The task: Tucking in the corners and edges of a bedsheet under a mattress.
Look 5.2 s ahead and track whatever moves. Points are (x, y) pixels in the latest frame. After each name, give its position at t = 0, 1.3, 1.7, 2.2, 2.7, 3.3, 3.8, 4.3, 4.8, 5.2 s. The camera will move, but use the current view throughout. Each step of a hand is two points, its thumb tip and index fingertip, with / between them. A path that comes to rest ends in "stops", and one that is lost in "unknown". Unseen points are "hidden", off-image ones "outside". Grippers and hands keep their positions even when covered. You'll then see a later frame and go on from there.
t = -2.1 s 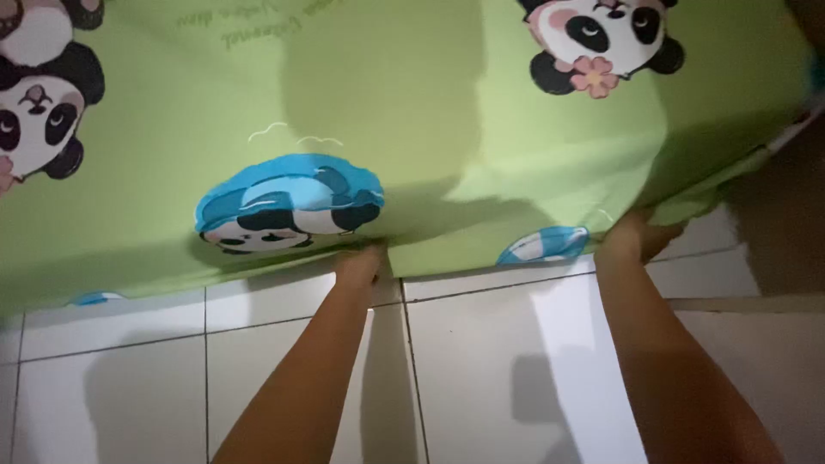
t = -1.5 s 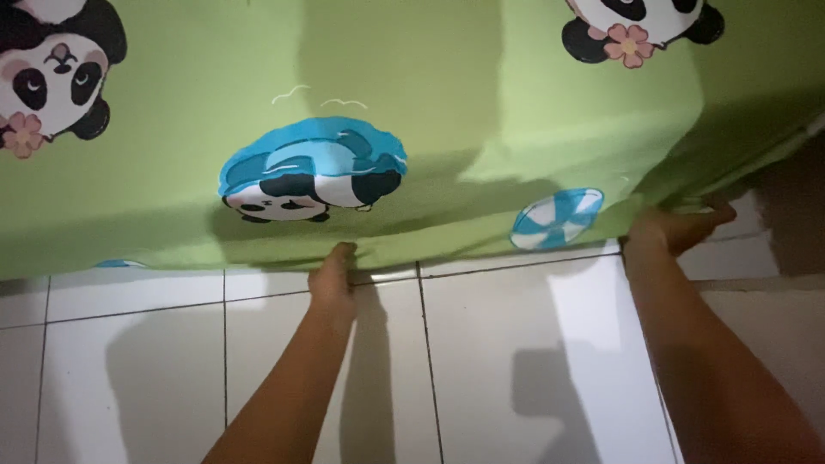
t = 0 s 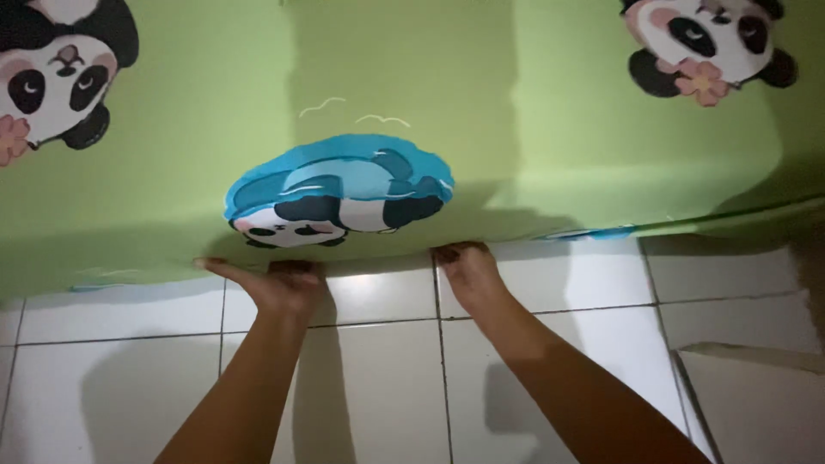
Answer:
green panda-print bedsheet: (400, 129) (513, 138) (499, 123) (502, 113) (506, 123) (511, 127) (496, 135) (396, 139) (260, 156) (189, 153)
left hand: (203, 281)/(259, 228) (570, 229)/(557, 231) (624, 238)/(596, 205) (643, 237)/(616, 211) (549, 220)/(538, 203) (640, 256)/(622, 240) (603, 293)/(589, 279) (303, 268)/(321, 268) (154, 253)/(230, 244) (152, 284)/(179, 290)
right hand: (452, 235)/(451, 226) (790, 208)/(742, 192) (774, 195)/(735, 171) (747, 195)/(762, 203) outside/(797, 179) (785, 198)/(772, 190) (709, 217)/(731, 216) (476, 257)/(492, 240) (405, 252)/(396, 243) (370, 268)/(363, 268)

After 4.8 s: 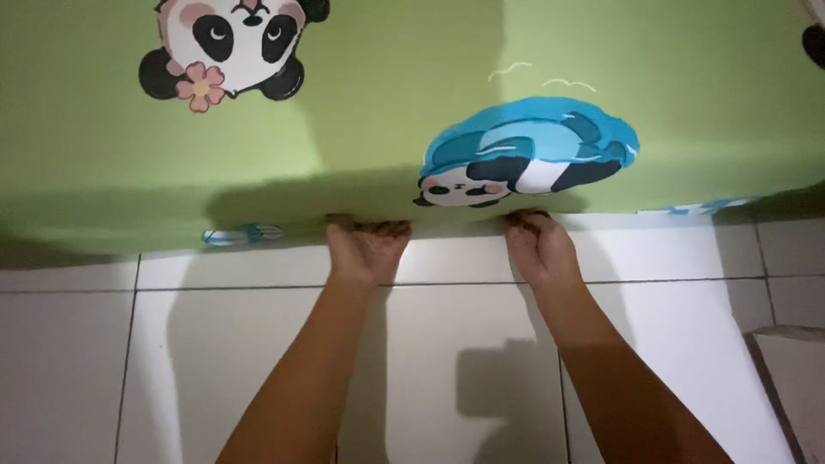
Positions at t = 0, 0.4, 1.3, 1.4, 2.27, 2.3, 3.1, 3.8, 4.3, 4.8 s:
green panda-print bedsheet: (406, 116) (275, 131) (177, 143) (180, 148) (185, 153) (187, 156) (207, 155) (278, 141) (520, 115) (592, 124)
left hand: (322, 207)/(372, 202) (303, 237)/(321, 243) (91, 211)/(155, 211) (79, 216)/(131, 236) (40, 213)/(136, 204) (43, 213)/(138, 208) (141, 223)/(209, 203) (181, 237)/(249, 207) (382, 214)/(442, 195) (401, 220)/(440, 215)
right hand: (529, 214)/(518, 205) (503, 227)/(490, 227) (400, 227)/(389, 211) (414, 236)/(407, 235) (327, 215)/(332, 211) (325, 214)/(331, 209) (322, 220)/(316, 224) (437, 230)/(427, 236) (577, 207)/(567, 211) (585, 215)/(565, 214)

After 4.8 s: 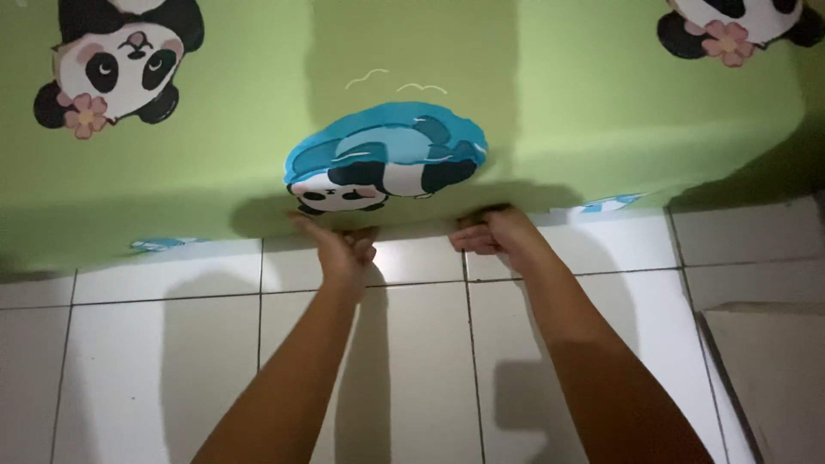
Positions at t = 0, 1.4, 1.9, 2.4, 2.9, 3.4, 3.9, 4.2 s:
green panda-print bedsheet: (400, 119) (479, 111) (617, 78) outside stops
left hand: (297, 224)/(353, 218) (531, 197)/(533, 199) (642, 205)/(623, 230) outside unknown
right hand: (478, 210)/(460, 210) (658, 186)/(636, 175) (717, 221)/(718, 242) outside unknown

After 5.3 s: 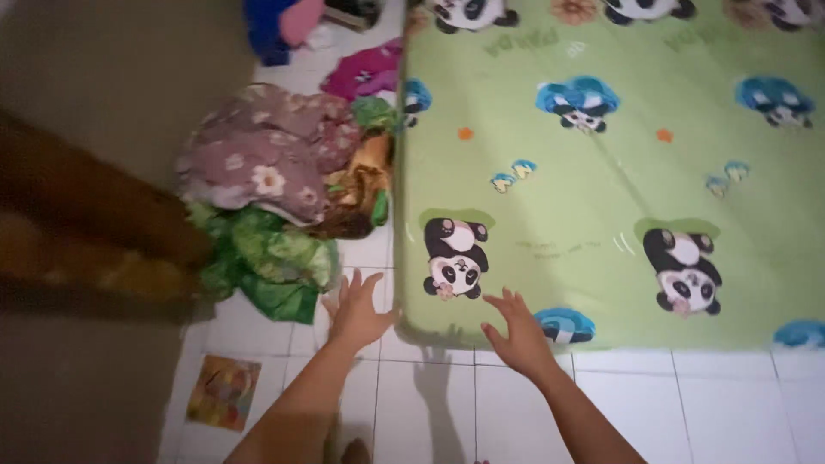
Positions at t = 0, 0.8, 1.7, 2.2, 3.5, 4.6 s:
green panda-print bedsheet: (612, 168) (504, 276) (497, 285) (502, 289) (502, 289) (495, 289)
left hand: (401, 317)/(381, 277) (400, 280)/(400, 282) (402, 305)/(402, 309) (405, 316)/(406, 315) (400, 310)/(405, 313) (398, 289)/(395, 286)
right hand: (485, 323)/(488, 292) (467, 333)/(476, 336) (473, 341)/(467, 345) (474, 339)/(468, 340) (468, 326)/(460, 323) (420, 339)/(420, 334)

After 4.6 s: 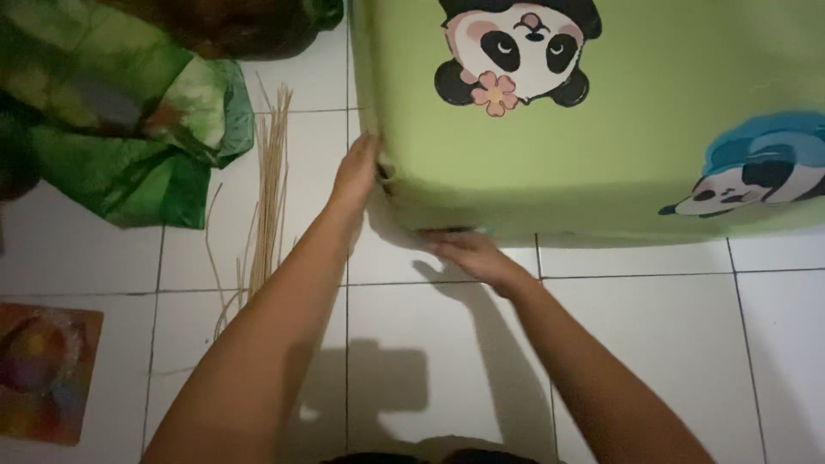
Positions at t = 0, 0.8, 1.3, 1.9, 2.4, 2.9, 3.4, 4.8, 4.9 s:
green panda-print bedsheet: (593, 119) (589, 101) (591, 105) outside stops
left hand: (372, 133)/(365, 141) (373, 117)/(386, 134) (366, 152)/(369, 155) (350, 32)/(312, 32) unknown
right hand: (432, 249)/(428, 242) (449, 233)/(435, 215) (466, 111)/(471, 60) (491, 88)/(502, 34) unknown

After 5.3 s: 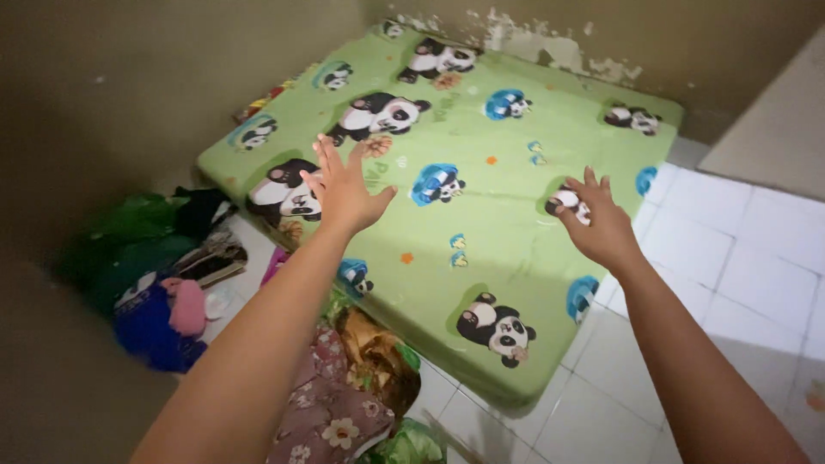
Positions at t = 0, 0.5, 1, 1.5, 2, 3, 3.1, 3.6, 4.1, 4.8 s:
green panda-print bedsheet: (458, 187) (458, 187) (458, 187) (428, 250) (447, 278) (453, 304) (457, 303) (452, 312) (446, 311) (455, 309)
left hand: (394, 197)/(361, 146) (452, 200)/(426, 174) (429, 262)/(417, 257) (417, 318)/(408, 316) (422, 339)/(420, 340) (419, 336)/(424, 338) (415, 335)/(422, 337) (429, 355)/(432, 355) (431, 359)/(427, 352) (428, 348)/(419, 341)
right hand: (555, 218)/(565, 183) (570, 254)/(580, 229) (519, 317)/(532, 308) (512, 382)/(516, 381) (487, 394)/(486, 394) (498, 400)/(495, 392) (486, 396)/(490, 392) (479, 393)/(482, 388) (485, 385)/(483, 382) (518, 401)/(513, 393)

